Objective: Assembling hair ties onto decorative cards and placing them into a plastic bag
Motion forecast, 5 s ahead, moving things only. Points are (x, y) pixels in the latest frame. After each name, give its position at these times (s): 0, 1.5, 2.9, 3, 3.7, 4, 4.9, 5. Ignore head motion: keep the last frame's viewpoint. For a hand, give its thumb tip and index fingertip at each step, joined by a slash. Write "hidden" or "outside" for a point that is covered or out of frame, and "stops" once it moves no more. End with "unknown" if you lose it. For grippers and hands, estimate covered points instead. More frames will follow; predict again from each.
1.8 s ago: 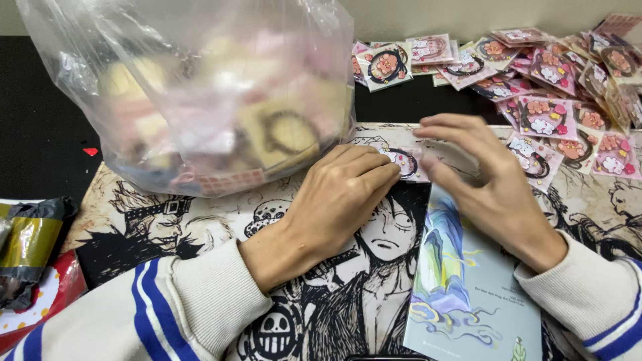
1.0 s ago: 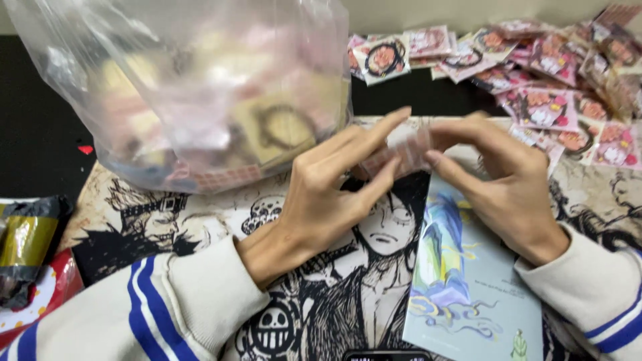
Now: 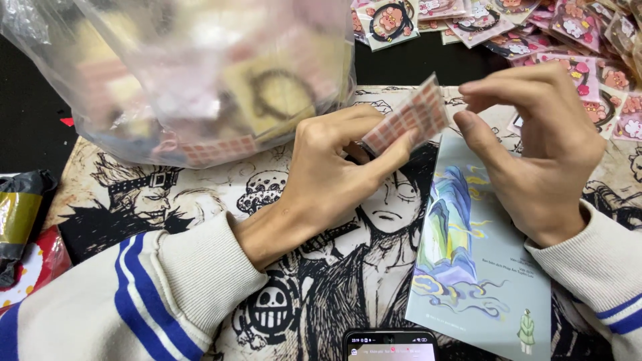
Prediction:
pink checkered card packet: (407, 120) (432, 130) (436, 113) (436, 112) (439, 109) (438, 107) (426, 108) (424, 107)
left hand: (409, 139)/(411, 135) (439, 175)/(434, 123) (427, 150)/(425, 128) (422, 144)/(423, 126) (411, 133)/(413, 116) (403, 125)/(407, 108) (397, 121)/(398, 108) (396, 121)/(396, 109)
right hand: (457, 104)/(471, 85) (436, 138)/(445, 107) (451, 125)/(448, 101) (453, 122)/(450, 100) (467, 106)/(460, 91) (481, 91)/(503, 70) (485, 99)/(463, 97) (475, 103)/(457, 102)

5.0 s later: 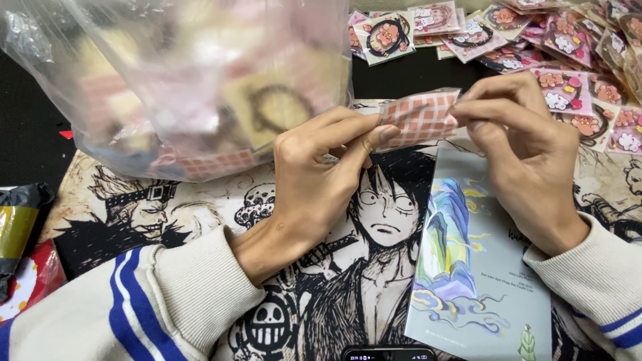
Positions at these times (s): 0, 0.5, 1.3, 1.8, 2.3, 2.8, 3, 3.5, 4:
pink checkered card packet: (418, 118) (408, 113) (417, 125) (426, 129) (401, 162) (393, 145) (385, 144) (383, 151) (393, 147)
navy blue hair tie: hidden (478, 97) (463, 120) hidden hidden hidden hidden (439, 141) (480, 145)
left hand: (391, 132)/(391, 120) (381, 126)/(367, 75) (396, 129)/(389, 77) (403, 141)/(393, 82) (424, 158)/(425, 137) (390, 135)/(392, 103) (419, 167)/(410, 98) (411, 152)/(410, 136) (410, 142)/(412, 118)
right hand: (468, 115)/(451, 114) (515, 82)/(508, 89) (480, 102)/(455, 111) (456, 124)/(452, 124) (435, 163)/(429, 154) (431, 162)/(428, 151) (427, 170)/(423, 157) (435, 156)/(432, 144) (506, 107)/(492, 116)

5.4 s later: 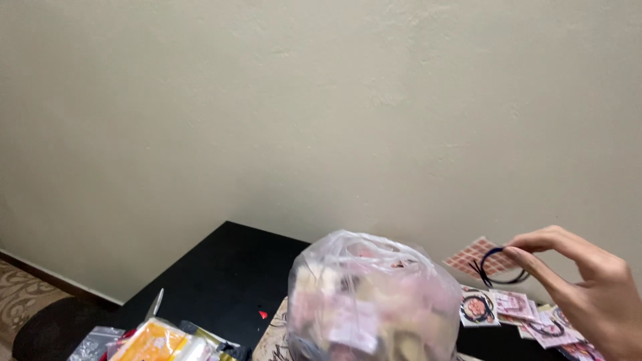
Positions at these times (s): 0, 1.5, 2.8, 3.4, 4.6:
yellow checkered card packet: (478, 308) (478, 308) (508, 334) outside outside
translucent plastic bag of packets: (373, 306) (364, 296) (351, 302) stops
left hand: (502, 330)/(491, 305) (344, 191)/(347, 195) outside outside outside/(495, 355)
right hand: (511, 255)/(509, 253) (500, 318)/(492, 303) (501, 349)/(509, 330) outside outside

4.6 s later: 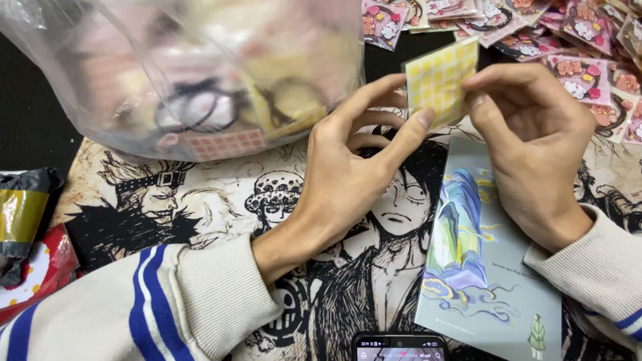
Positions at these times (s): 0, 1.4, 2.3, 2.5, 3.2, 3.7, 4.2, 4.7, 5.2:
yellow checkered card packet: (440, 84) (425, 96) (434, 102) (431, 104) (430, 99) (431, 98) (431, 97) (430, 103) (422, 103)
left hand: (426, 118)/(410, 76) (405, 129)/(417, 97) (437, 137)/(438, 105) (434, 135)/(436, 109) (433, 135)/(432, 108) (426, 128)/(431, 107) (426, 127)/(429, 108) (403, 114)/(406, 99) (394, 111)/(398, 104)
right hand: (473, 92)/(474, 82) (450, 99)/(451, 81) (433, 120)/(449, 80) (431, 122)/(447, 80) (431, 120)/(441, 83) (435, 118)/(443, 82) (432, 121)/(444, 79) (473, 91)/(506, 83) (471, 88)/(465, 80)

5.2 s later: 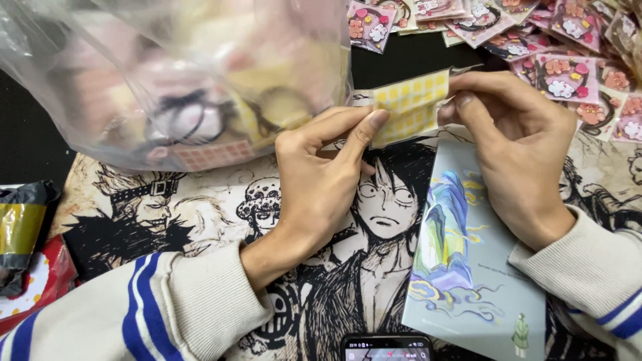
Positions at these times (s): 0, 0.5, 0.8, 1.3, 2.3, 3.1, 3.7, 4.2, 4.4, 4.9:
yellow checkered card packet: (409, 107) (406, 108) (406, 111) (398, 108) (406, 118) (403, 131) (377, 163) (374, 147) (385, 156) (400, 163)
navy blue hair tie: hidden hidden hidden hidden hidden hidden hidden (449, 126) (442, 156) (427, 142)
left hand: (380, 118)/(384, 110) (380, 118)/(383, 104) (378, 116)/(385, 110) (375, 115)/(378, 101) (383, 121)/(358, 64) (396, 120)/(365, 63) (400, 134)/(394, 100) (393, 128)/(377, 90) (396, 123)/(396, 93) (413, 145)/(413, 103)
right hand: (458, 92)/(451, 83) (446, 106)/(438, 98) (429, 123)/(428, 111) (424, 128)/(417, 97) (458, 97)/(433, 110) (432, 127)/(431, 138) (402, 169)/(400, 149) (456, 110)/(456, 99) (450, 137)/(441, 133) (446, 118)/(446, 104)

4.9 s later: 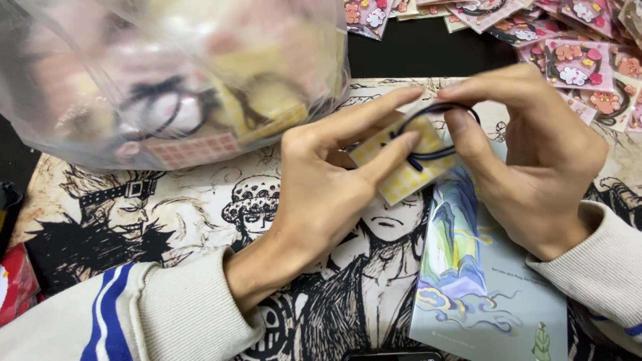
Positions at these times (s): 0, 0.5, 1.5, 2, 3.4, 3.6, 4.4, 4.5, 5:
yellow checkered card packet: (403, 158) (401, 144) (428, 107) outside hidden hidden hidden hidden hidden
navy blue hair tie: (433, 133) (411, 114) outside outside hidden hidden hidden hidden hidden
translucent plastic bag of packets: (176, 72) (176, 72) (176, 72) (146, 25) outside stops
pale pink cartoon hair tie packet: (564, 115) (564, 115) hidden hidden hidden (543, 103) (508, 63) (510, 72) (514, 67)
left hand: (418, 138)/(417, 89) (390, 111)/(389, 68) unknown
right hand: (454, 106)/(455, 89) (433, 114)/(422, 100) (480, 108)/(473, 92) outside (505, 73)/(529, 47) (515, 111)/(539, 98) (460, 108)/(466, 65) (454, 114)/(462, 66) (463, 107)/(463, 65)

